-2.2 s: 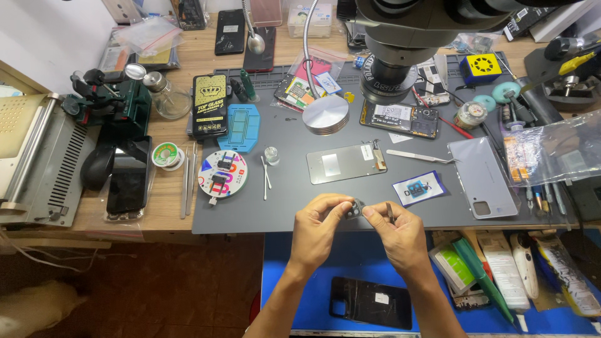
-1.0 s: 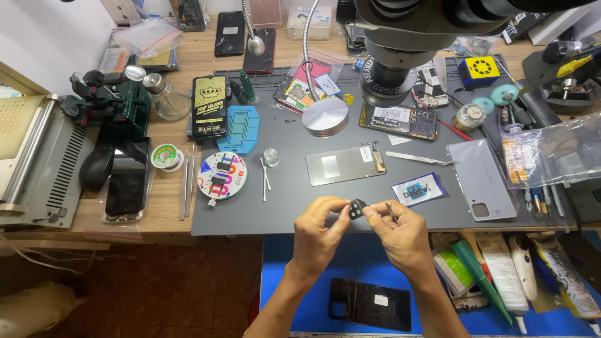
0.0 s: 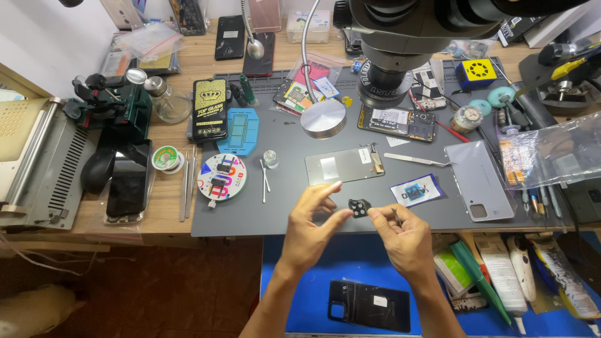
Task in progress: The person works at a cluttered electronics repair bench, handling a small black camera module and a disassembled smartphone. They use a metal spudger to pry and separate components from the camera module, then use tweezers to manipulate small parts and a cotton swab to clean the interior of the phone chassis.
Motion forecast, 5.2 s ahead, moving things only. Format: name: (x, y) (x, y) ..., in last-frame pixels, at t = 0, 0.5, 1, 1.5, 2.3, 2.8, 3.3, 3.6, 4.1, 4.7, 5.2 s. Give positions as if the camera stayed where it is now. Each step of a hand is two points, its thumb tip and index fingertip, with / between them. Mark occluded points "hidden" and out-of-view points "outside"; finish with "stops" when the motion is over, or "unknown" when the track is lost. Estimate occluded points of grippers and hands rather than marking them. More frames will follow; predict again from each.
small black camera lens module: (359, 207) (354, 212) (354, 216) (353, 212) (349, 213) (352, 212) (366, 202) (369, 200) (367, 200) (368, 200) (378, 199)
flat metal spudger blade: (388, 218) (384, 220) (381, 222) (385, 219) (387, 218) (388, 218) (402, 212) (406, 211) (401, 208) (403, 212) (415, 213)
left hand: (349, 212)/(342, 184) (346, 207)/(352, 202) (351, 211)/(352, 207) (344, 205)/(352, 200) (344, 206)/(345, 202) (341, 202)/(347, 205) (340, 202)/(334, 200) (337, 206)/(341, 200) (335, 204)/(339, 201) (336, 210)/(346, 206) (349, 246)/(356, 238)
right hand: (372, 212)/(372, 221) (362, 229)/(357, 210) (358, 221)/(358, 226) (362, 216)/(362, 222) (354, 223)/(355, 226) (363, 218)/(363, 222) (376, 209)/(375, 211) (380, 208)/(380, 208) (378, 207)/(372, 209) (378, 209)/(376, 208) (390, 206)/(387, 210)

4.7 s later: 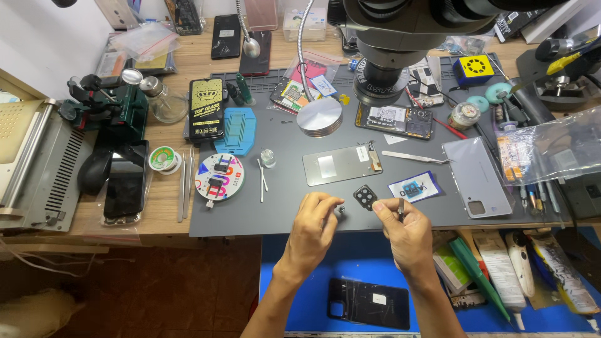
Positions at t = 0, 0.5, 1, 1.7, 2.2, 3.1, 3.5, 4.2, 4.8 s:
small black camera lens module: (365, 197) (376, 196) (350, 209) (339, 213) (321, 215) (337, 227) (337, 215) (334, 218) (324, 226)
flat metal spudger blade: (401, 208) (413, 209) (387, 219) (373, 211) hidden hidden hidden hidden hidden
left hand: (333, 208)/(343, 203) (347, 243)/(354, 235) (349, 228)/(345, 216) (338, 225)/(336, 230) (322, 227)/(319, 234) (332, 237)/(337, 236) (316, 221)/(324, 204) (325, 218)/(345, 198) (323, 236)/(332, 204)
right hand: (376, 206)/(373, 206) (388, 203)/(385, 207) (363, 217)/(361, 224) (348, 219)/(351, 223) (365, 220)/(359, 234) (349, 228)/(349, 230) (348, 226)/(349, 223) (349, 227)/(345, 227) (377, 209)/(373, 210)

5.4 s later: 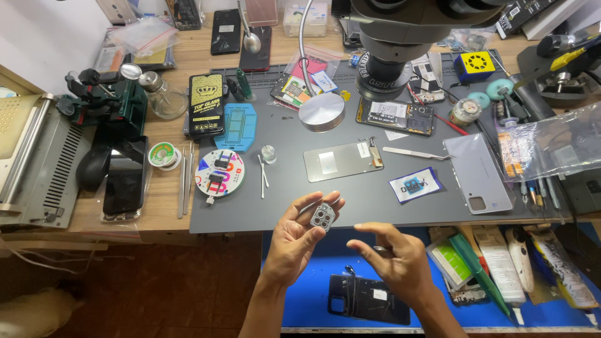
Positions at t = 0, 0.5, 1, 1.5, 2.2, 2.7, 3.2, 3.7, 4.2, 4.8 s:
small black camera lens module: (323, 217) (338, 214) (334, 206) (324, 200) (336, 211) (335, 213) (323, 213) (335, 220) (342, 227) (324, 218)
flat metal spudger blade: hidden hidden hidden (354, 259) (361, 218) (368, 222) hidden hidden hidden (380, 242)
left hand: (323, 230)/(323, 196) (329, 224)/(335, 205) (326, 216)/(326, 213) (318, 211)/(318, 209) (331, 225)/(331, 219) (331, 226)/(331, 223) (319, 225)/(317, 222) (329, 232)/(329, 229) (338, 241)/(338, 233) (315, 227)/(326, 221)
right hand: (351, 250)/(356, 228) (348, 228)/(347, 224) (345, 221)/(347, 221) (337, 258)/(368, 269) (346, 217)/(347, 220) (351, 218)/(352, 227) (363, 232)/(364, 243) (347, 217)/(345, 217) (351, 227)/(350, 228) (375, 240)/(375, 249)

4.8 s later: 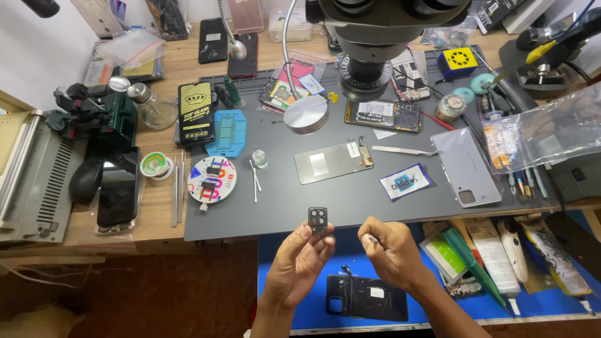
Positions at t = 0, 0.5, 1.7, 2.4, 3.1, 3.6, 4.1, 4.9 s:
small black camera lens module: (317, 220) (324, 230) (339, 254) (315, 208) (344, 193) stops
flat metal spudger blade: (373, 240) (352, 226) (366, 228) (359, 257) stops
small blue-edged plastic parts packet: (406, 182) (406, 182) (406, 182) (406, 182) (398, 201) (320, 223) (334, 224) (338, 219)
curved metal tweezers: (404, 150) (404, 150) (404, 150) (404, 150) (404, 150) (404, 150) (404, 150) (449, 176)
left hand: (308, 229)/(319, 222) (317, 242)/(326, 212) (340, 266)/(336, 265) (321, 216)/(319, 190) (350, 199)/(340, 180) (324, 208)/(331, 218) (337, 216)/(339, 222) (334, 213)/(344, 207)
right hand: (368, 239)/(368, 248) (349, 229)/(344, 228) (353, 231)/(358, 233) (380, 235)/(380, 232) (414, 188)/(417, 184) (392, 207)/(387, 197) (427, 162)/(422, 147) (442, 180)/(436, 172)

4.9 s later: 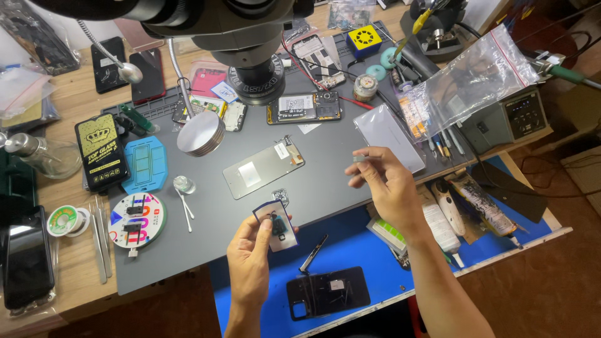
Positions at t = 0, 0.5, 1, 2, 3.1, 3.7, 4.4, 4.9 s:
small blue-edged plastic parts packet: (276, 225) (279, 229) (281, 229) (286, 232) (291, 242) (235, 228) (292, 257) (299, 280)
curved metal tweezers: (368, 158) (349, 185) (357, 170) stops
black and gold craft knife: hidden hidden hidden (459, 171) (335, 281) (363, 264) (323, 190) (323, 190)
left hand: (267, 222)/(278, 212) (273, 219)/(281, 216) (275, 219)/(284, 217) (278, 221)/(292, 218) (284, 232)/(289, 221) (221, 226)/(220, 216) (292, 244)/(289, 236) (300, 271)/(298, 282)
right hand: (362, 163)/(356, 156) (347, 190)/(337, 175) (452, 165)/(463, 160) (463, 191)/(471, 177) (308, 252)/(300, 240) (335, 247)/(329, 241) (316, 233)/(308, 216) (351, 227)/(337, 224)

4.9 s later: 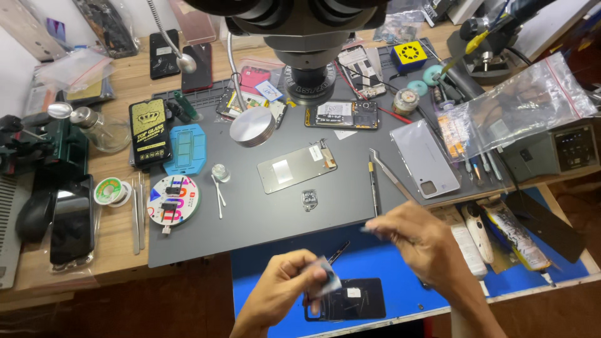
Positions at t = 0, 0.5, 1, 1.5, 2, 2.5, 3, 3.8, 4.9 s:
small blue-edged plastic parts packet: (324, 278) (305, 243) (307, 248) (283, 228) (267, 206) (253, 204) (238, 202) stops
black and gold craft knife: (374, 190) (374, 190) (374, 190) (374, 190) (374, 190) (374, 190) (374, 190) (368, 166) (362, 171)
open smartphone chassis with battery: (342, 115) (342, 115) (342, 115) (342, 115) (336, 112) (335, 157) (290, 214) (292, 211) (205, 226)
left hand: (327, 270)/(323, 280) (301, 243)/(310, 230) (312, 247)/(309, 254) (290, 224)/(292, 225) (261, 202)/(248, 188) (251, 201)/(264, 182) (260, 203)/(298, 188) (262, 206)/(295, 187) (171, 237)/(200, 202)
right hand: (382, 234)/(369, 229) (336, 248)/(330, 228) (331, 244)/(327, 232) (337, 215)/(332, 192) (341, 133)/(340, 101) (345, 180)/(329, 131) (333, 193)/(320, 149) (375, 185)/(375, 169) (304, 199)/(302, 194)

